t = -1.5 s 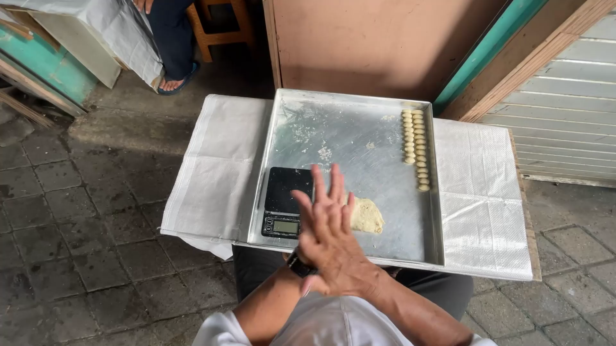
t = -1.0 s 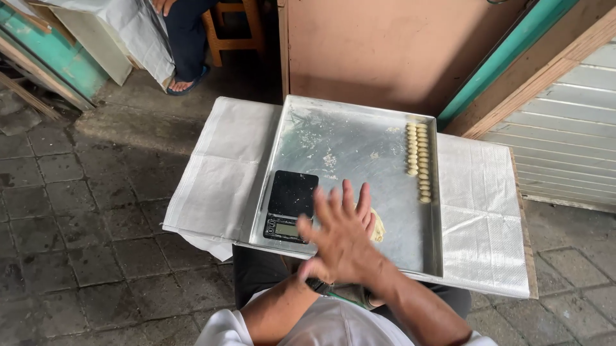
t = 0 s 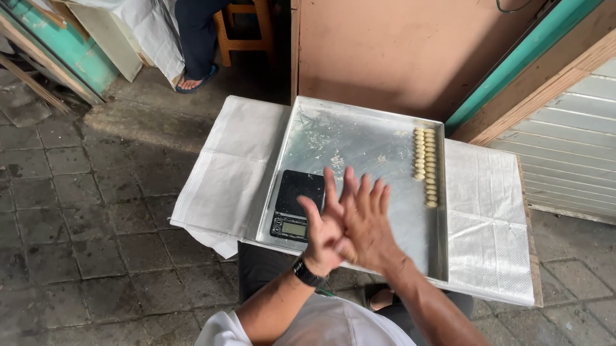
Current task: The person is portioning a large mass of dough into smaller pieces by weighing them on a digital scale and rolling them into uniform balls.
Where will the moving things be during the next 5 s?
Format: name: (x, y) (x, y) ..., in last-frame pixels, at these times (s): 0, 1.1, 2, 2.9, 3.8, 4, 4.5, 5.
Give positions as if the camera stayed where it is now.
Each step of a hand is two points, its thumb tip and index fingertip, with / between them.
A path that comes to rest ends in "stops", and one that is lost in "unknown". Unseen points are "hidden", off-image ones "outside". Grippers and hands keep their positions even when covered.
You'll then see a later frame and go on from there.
left hand: (298, 198)/(332, 164) (307, 200)/(338, 174) (311, 213)/(347, 189) (311, 198)/(346, 172) (321, 213)/(352, 181) (317, 210)/(350, 188) (315, 194)/(343, 175) (317, 218)/(338, 188)
right hand: (331, 246)/(340, 194) (315, 246)/(321, 185) (331, 245)/(343, 192) (342, 252)/(346, 200) (317, 294)/(320, 223) (343, 245)/(365, 192) (313, 272)/(327, 196) (305, 272)/(303, 212)

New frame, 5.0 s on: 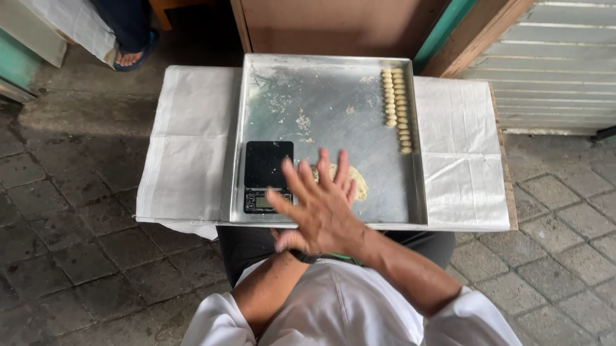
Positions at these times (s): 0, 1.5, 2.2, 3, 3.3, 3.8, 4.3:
small oval dough ball: hidden hidden (328, 196) (371, 193) (387, 143) (396, 131) (393, 132)
left hand: (282, 190)/(302, 153) (280, 240)/(266, 188) (292, 168)/(324, 150) (372, 194)/(370, 190) (383, 146)/(382, 142) (390, 134)/(391, 130) (388, 134)/(389, 131)
right hand: (277, 251)/(261, 189) (290, 258)/(266, 204) (325, 205)/(323, 189) (366, 200)/(375, 182) (404, 204)/(407, 196) (426, 206)/(428, 199) (419, 202)/(420, 196)

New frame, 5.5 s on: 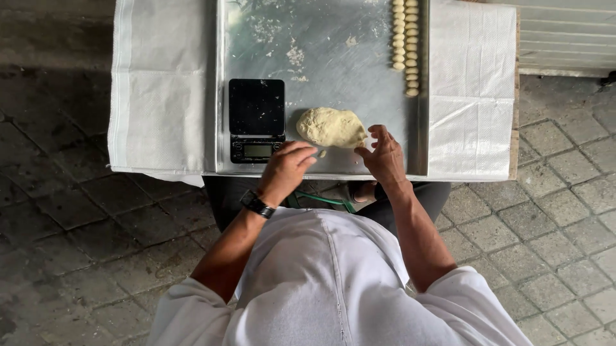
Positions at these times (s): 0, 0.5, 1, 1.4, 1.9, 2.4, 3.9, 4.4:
small rough dough piece: hidden hidden (379, 152) (392, 157) (354, 148) (326, 150) (266, 111) (266, 110)
left hand: (314, 159)/(317, 150) (357, 137)/(358, 133) (357, 138)/(362, 126) (284, 134)/(289, 124) (284, 189)/(277, 157) (290, 186)/(277, 156) (188, 142)/(172, 131) (188, 143)/(173, 131)
right hand: (357, 151)/(370, 132) (363, 142)/(365, 141) (374, 156)/(380, 153) (389, 155)/(389, 152) (349, 146)/(353, 139) (320, 151)/(321, 143) (264, 111)/(267, 108) (266, 107)/(268, 107)

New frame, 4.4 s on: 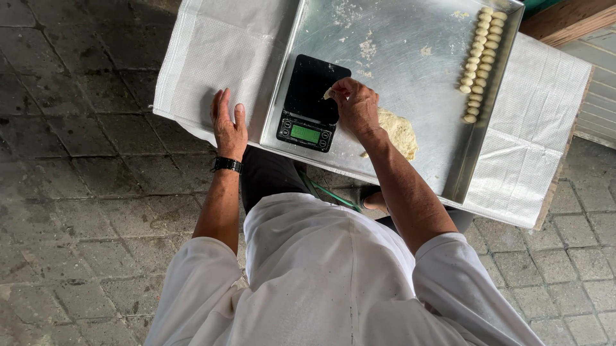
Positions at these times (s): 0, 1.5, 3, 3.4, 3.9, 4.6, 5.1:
tiny dough scrap: (365, 155) (365, 155) (366, 155) (362, 160) (356, 167) (329, 125) (310, 96)
left hand: (240, 105)/(228, 89) (237, 103)/(228, 87) (238, 105)/(228, 88) (237, 104)/(228, 88) (360, 176)/(359, 160) (323, 106)/(320, 106) (295, 86)/(299, 77)
right hand: (329, 92)/(331, 91) (382, 142)/(379, 144) (370, 161)/(364, 147) (368, 157)/(365, 156) (365, 173)/(363, 167) (371, 160)/(372, 160) (373, 163)/(370, 156)

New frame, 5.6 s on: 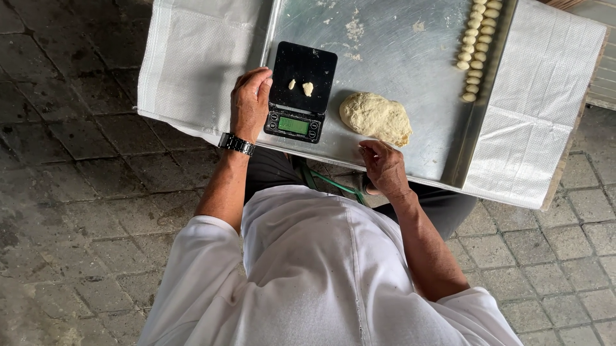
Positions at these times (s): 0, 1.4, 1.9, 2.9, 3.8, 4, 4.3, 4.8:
left hand: (269, 79)/(272, 73) (358, 142)/(355, 133) (356, 111)/(366, 86) (327, 122)/(387, 99) (317, 115)/(366, 83) (333, 111)/(371, 79) (320, 104)/(373, 61) (326, 94)/(366, 57)
right hand: (362, 149)/(361, 144) (362, 127)/(358, 121) (363, 132)/(376, 88) (340, 148)/(363, 66) (352, 151)/(381, 80) (309, 222)/(303, 161) (355, 171)/(382, 99) (326, 203)/(330, 134)

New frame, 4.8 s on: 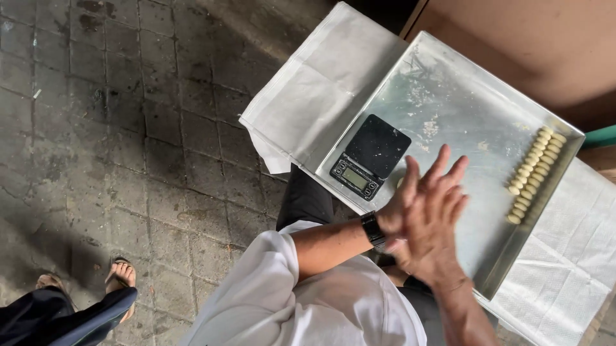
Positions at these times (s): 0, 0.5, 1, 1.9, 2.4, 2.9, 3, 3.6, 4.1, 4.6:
left hand: (411, 158)/(449, 146) (407, 160)/(455, 152) (411, 165)/(452, 151) (427, 164)/(457, 154) (383, 214)/(414, 166) (403, 180)/(454, 162) (412, 150)/(469, 142) (384, 216)/(412, 165) (412, 162)/(455, 163) (423, 169)/(450, 140)
right hand: (378, 243)/(410, 186) (379, 248)/(404, 193) (367, 236)/(386, 184) (373, 235)/(399, 178) (384, 226)/(414, 176) (397, 209)/(431, 158) (404, 214)/(443, 165) (389, 224)/(424, 168) (406, 204)/(445, 156) (373, 229)/(396, 171)

